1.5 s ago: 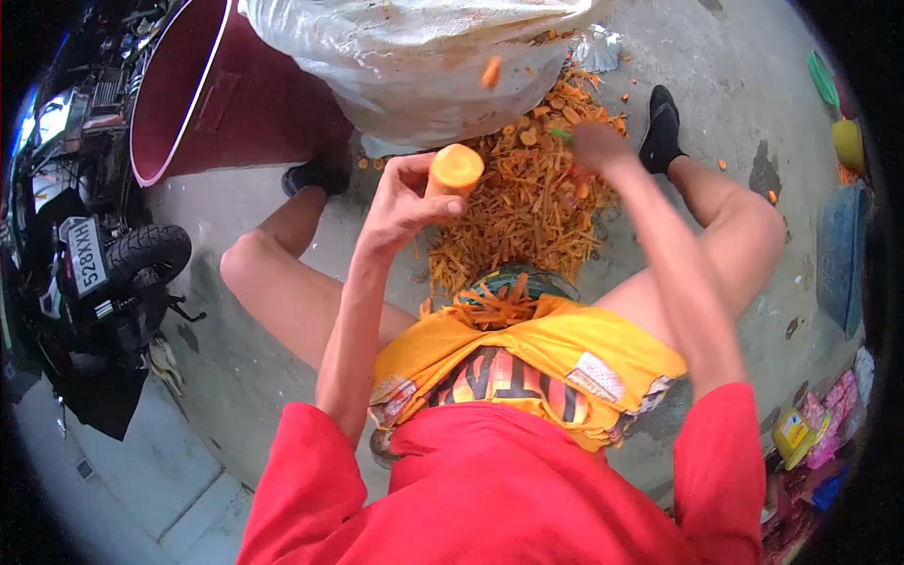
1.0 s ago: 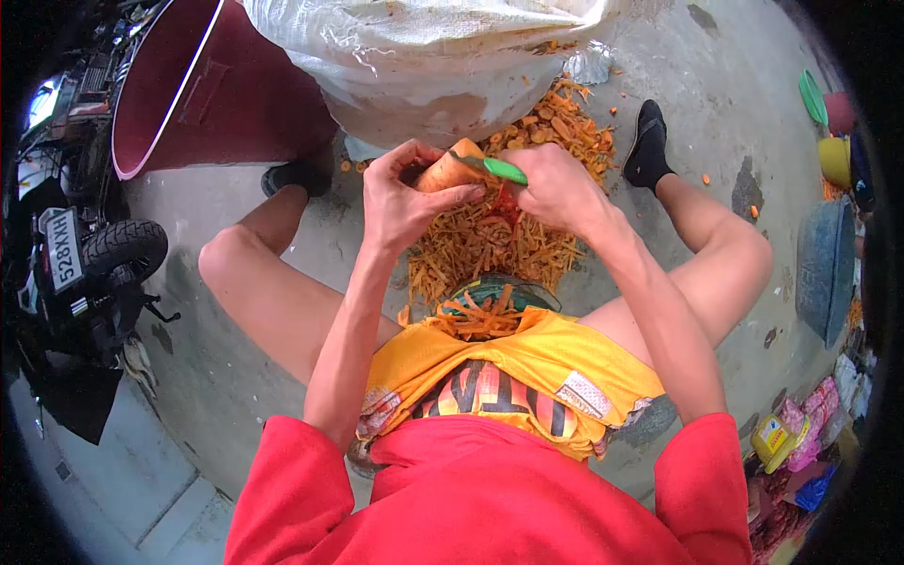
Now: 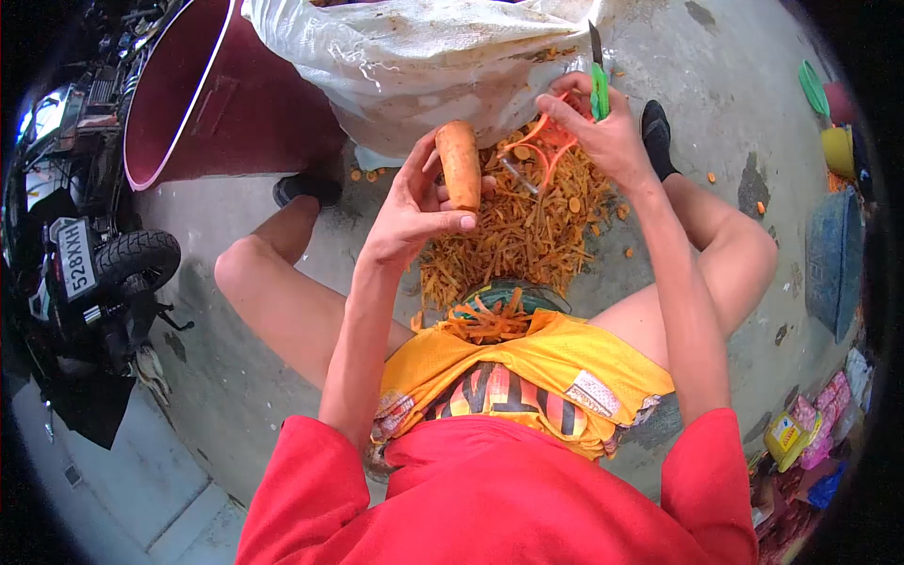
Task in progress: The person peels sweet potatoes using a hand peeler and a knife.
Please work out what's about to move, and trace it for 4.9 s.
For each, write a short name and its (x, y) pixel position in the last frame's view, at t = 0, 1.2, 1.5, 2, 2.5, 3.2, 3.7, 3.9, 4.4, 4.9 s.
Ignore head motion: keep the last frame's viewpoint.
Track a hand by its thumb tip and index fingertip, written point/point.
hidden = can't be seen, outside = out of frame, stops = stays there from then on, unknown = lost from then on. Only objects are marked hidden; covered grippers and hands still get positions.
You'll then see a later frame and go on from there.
green-handled knife: (599, 78) (580, 96) (587, 85) (620, 49) (582, 75) (603, 84) (639, 46) (603, 82) (592, 78) (599, 90)
orange plastic peeler: (544, 144) (516, 154) (518, 148) (562, 77) (525, 148) (524, 152) (571, 70) (521, 146) stops
thick orange sweet potato: (459, 165) (484, 182) (480, 174) (483, 181) (491, 190) (484, 174) stops
left hand: (477, 217)/(456, 129) (492, 250)/(481, 122) (495, 241)/(469, 124) (487, 251)/(474, 129) (500, 260)/(481, 132) (497, 239)/(474, 120) (488, 247)/(474, 122) (506, 246)/(481, 115) (506, 241)/(477, 120) (500, 241)/(471, 124)
right hand: (539, 107)/(547, 106) (505, 105)/(519, 88) (492, 119)/(506, 103) (536, 59)/(541, 57) (504, 104)/(515, 90) (509, 100)/(521, 80) (544, 69)/(551, 57) (497, 130)/(512, 99) stops

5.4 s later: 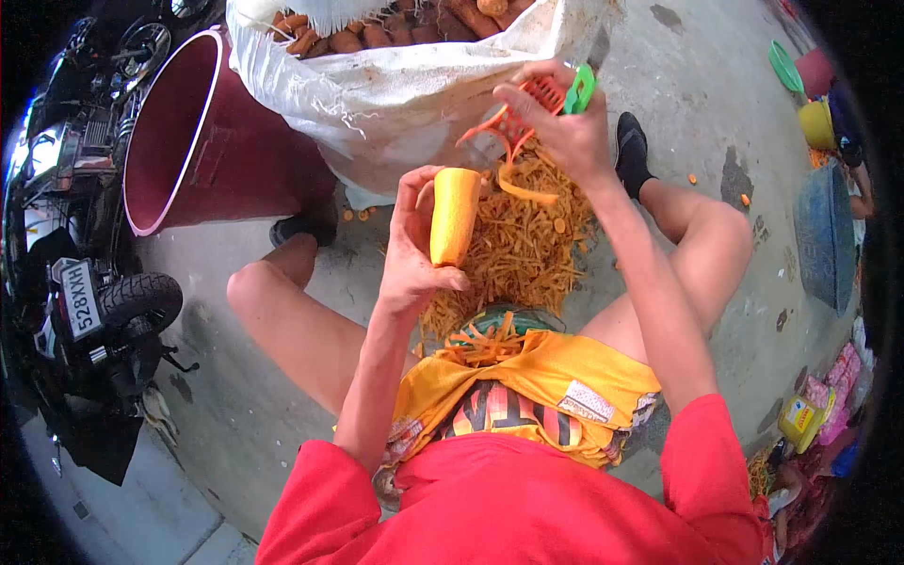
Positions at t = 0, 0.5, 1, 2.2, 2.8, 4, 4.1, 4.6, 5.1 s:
green-handled knife: (585, 79) (569, 110) (582, 92) (491, 167) (498, 171) (599, 93) (642, 73) (650, 47) (524, 116)
orange plastic peeler: (518, 113) (502, 151) (511, 134) (508, 215) (525, 227) (594, 148) (624, 119) (639, 98) (540, 170)
thick orange sweet potato: (453, 216) (450, 214) (446, 207) (422, 215) (433, 214) (175, 114) hidden hidden hidden
long slender sweet potato: (492, 6) (492, 6) (492, 6) (492, 6) (492, 6) (492, 6) (492, 6) outside (440, 115)
left hand: (473, 289)/(443, 167) (472, 285)/(430, 167) (478, 275)/(437, 158) (462, 206)/(445, 222) (449, 228)/(434, 229) (218, 62)/(245, 48) (350, 2)/(361, 2) outside (452, 119)/(458, 112)
right hand: (496, 112)/(508, 103) (473, 148)/(482, 129) (485, 117)/(496, 107) (487, 186)/(492, 170) (508, 207)/(517, 192) (575, 127)/(593, 111) (609, 100)/(625, 92) (628, 73)/(643, 68) (510, 149)/(526, 127)

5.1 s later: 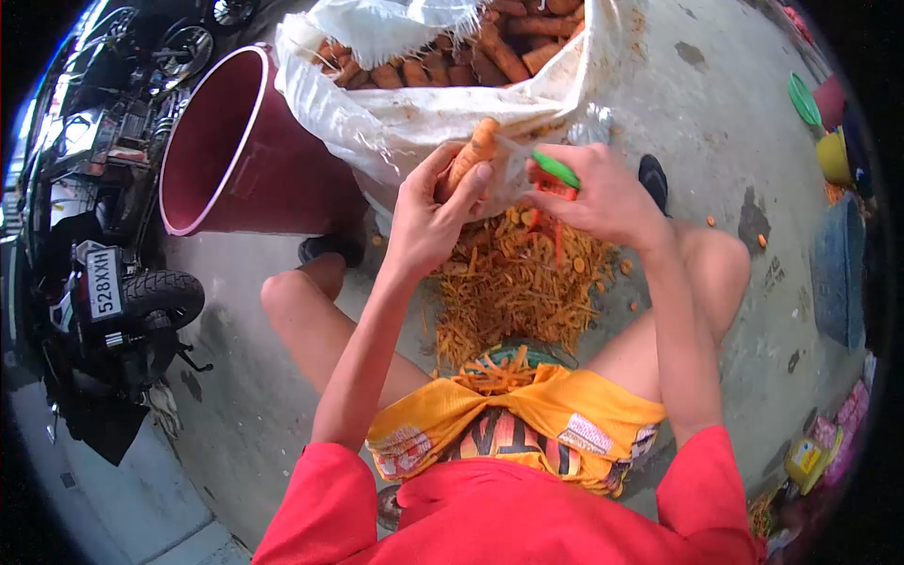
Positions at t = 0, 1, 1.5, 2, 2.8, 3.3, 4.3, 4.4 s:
green-handled knife: (545, 164) (530, 208) (570, 127) (530, 199) (564, 140) (553, 188) (586, 123) (572, 163)
orange plastic peeler: (557, 215) (478, 232) (522, 154) (476, 232) (515, 166) (501, 211) (530, 152) (509, 199)
long slender sweet potato: (470, 158) (467, 240) (470, 244) (468, 245) (469, 243) (470, 246) (473, 237) (474, 235)
left hand: (480, 164)/(487, 157) (456, 191)/(480, 187) (460, 207)/(477, 195) (461, 191)/(477, 182) (463, 204)/(482, 198) (469, 196)/(487, 194) (461, 199)/(484, 189) (465, 195)/(483, 186)
right hand: (531, 195)/(547, 174) (468, 231)/(471, 194) (506, 140)/(514, 131) (468, 213)/(476, 198) (503, 157)/(513, 145) (481, 203)/(490, 187) (513, 149)/(524, 134) (496, 172)/(506, 154)

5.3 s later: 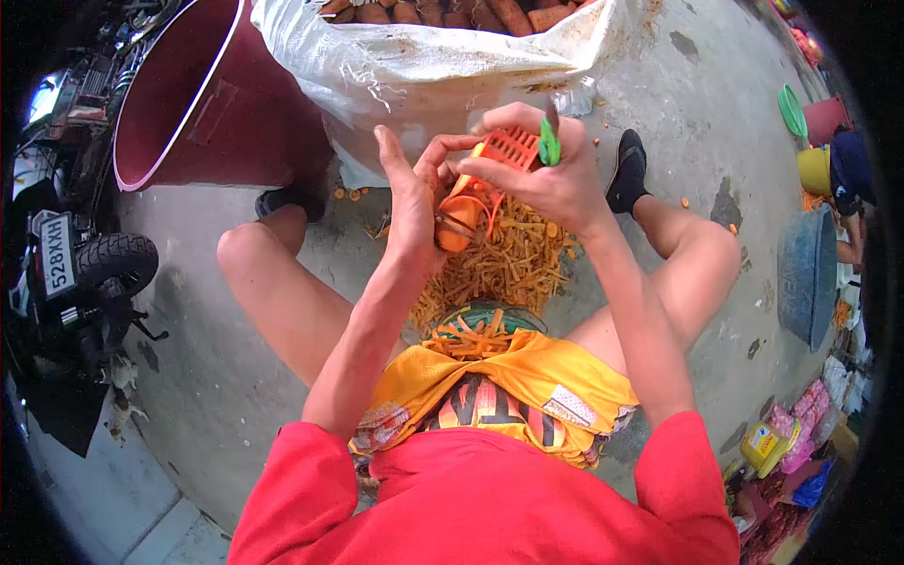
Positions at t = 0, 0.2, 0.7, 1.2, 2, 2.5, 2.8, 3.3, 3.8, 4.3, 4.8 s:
green-handled knife: (549, 136) (585, 83) (562, 126) (575, 160) (592, 99) (550, 149) (589, 99) (611, 103) (555, 176) (612, 77) (612, 95)
orange plastic peeler: (492, 172) (535, 106) (491, 162) (494, 186) (530, 124) (501, 170) (534, 122) (537, 129) (487, 202) (552, 93) (540, 111)
long slender sweet potato: (460, 209) (466, 205) (455, 167) (460, 189) (460, 196) (457, 204) (463, 206) (459, 196) (456, 208) (464, 204) (464, 200)
left hand: (379, 128)/(479, 145) (391, 135)/(478, 156) (438, 129)/(463, 124) (457, 140)/(476, 133) (457, 142)/(479, 135) (459, 150)/(476, 147) (465, 148)/(484, 148) (458, 144)/(486, 147) (462, 142)/(480, 133) (459, 152)/(481, 149) (454, 152)/(482, 152)
right hand: (470, 167)/(489, 140) (513, 101)/(529, 90) (477, 158)/(487, 124) (468, 188)/(481, 146) (506, 121)/(515, 106) (478, 169)/(487, 157) (515, 104)/(527, 93) (522, 107)/(531, 96) (474, 189)/(483, 160) (539, 80)/(551, 70) (520, 102)/(532, 91)

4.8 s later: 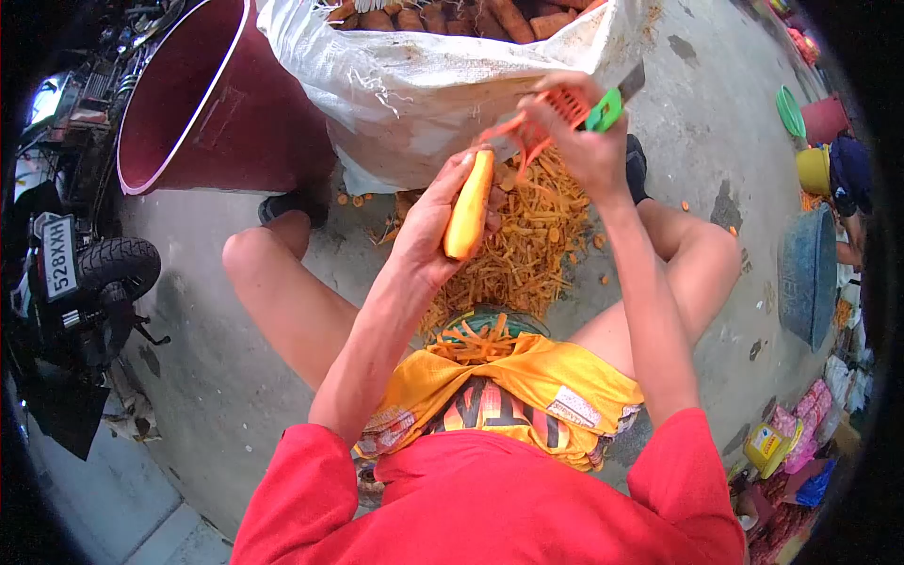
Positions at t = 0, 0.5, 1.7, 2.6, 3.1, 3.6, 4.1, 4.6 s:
green-handled knife: (613, 102) (566, 169) (602, 79) (581, 129) (611, 85) (522, 158) (512, 155) (477, 178)
orange plastic peeler: (544, 117) (497, 195) (555, 112) (517, 152) (557, 106) (531, 202) (519, 196) (491, 227)
long slender sweet potato: (469, 205) (463, 206) (472, 215) (466, 223) (464, 208) (456, 175) (426, 171) (441, 175)
left hand: (459, 157)/(486, 157) (466, 151)/(490, 153) (472, 157)/(485, 166) (463, 163)/(480, 163) (461, 152)/(490, 154) (467, 182)/(461, 175) (437, 174)/(417, 145) (455, 191)/(441, 175)
right hand: (525, 109)/(536, 98) (481, 174)/(490, 145) (537, 99)/(548, 89) (494, 147)/(507, 120) (538, 100)/(552, 86) (515, 183)/(528, 172) (505, 185)/(519, 174) (471, 201)/(482, 184)

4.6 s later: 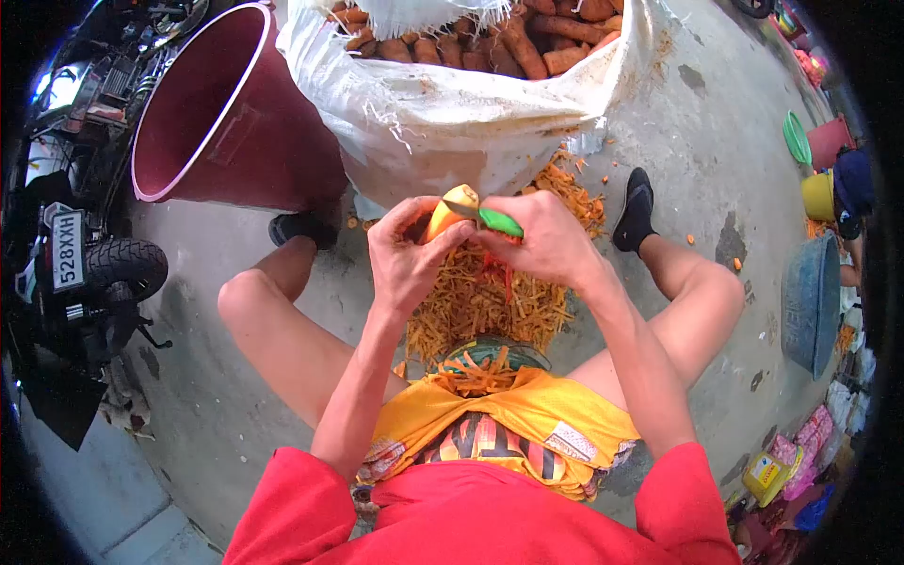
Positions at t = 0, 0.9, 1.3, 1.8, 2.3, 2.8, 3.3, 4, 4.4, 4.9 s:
green-handled knife: (486, 216) (564, 175) (659, 157) (646, 135) (494, 156) (566, 120) (603, 90) (646, 63) (632, 120) (649, 106)
orange plastic peeler: (497, 266) (577, 242) (653, 207) (634, 182) (494, 210) (547, 189) (507, 151) (564, 96) (528, 164) (538, 151)
long slender sweet potato: (451, 212) (192, 85) hidden hidden hidden hidden hidden hidden hidden hidden
short stubby sweet potato: (565, 59) (565, 59) (569, 53) (535, 21) (438, 140) (436, 164) (477, 193) (474, 217) (480, 211) (477, 192)
left hand: (464, 228)/(451, 211) (222, 67)/(269, 33) (572, 46)/(556, 45) (544, 36)/(517, 16) (459, 164)/(424, 127) (412, 184)/(420, 149) (481, 242)/(474, 145) (477, 287)/(468, 151) (482, 285)/(470, 157) (486, 262)/(466, 144)
right hand: (478, 239)/(490, 222) (562, 210)/(588, 204) (642, 182)/(656, 177) (629, 160)/(643, 151) (475, 187)/(494, 163) (544, 139)/(553, 139) (488, 138)/(506, 79) (537, 95)/(546, 73) (503, 152)/(513, 119) (514, 129)/(531, 98)

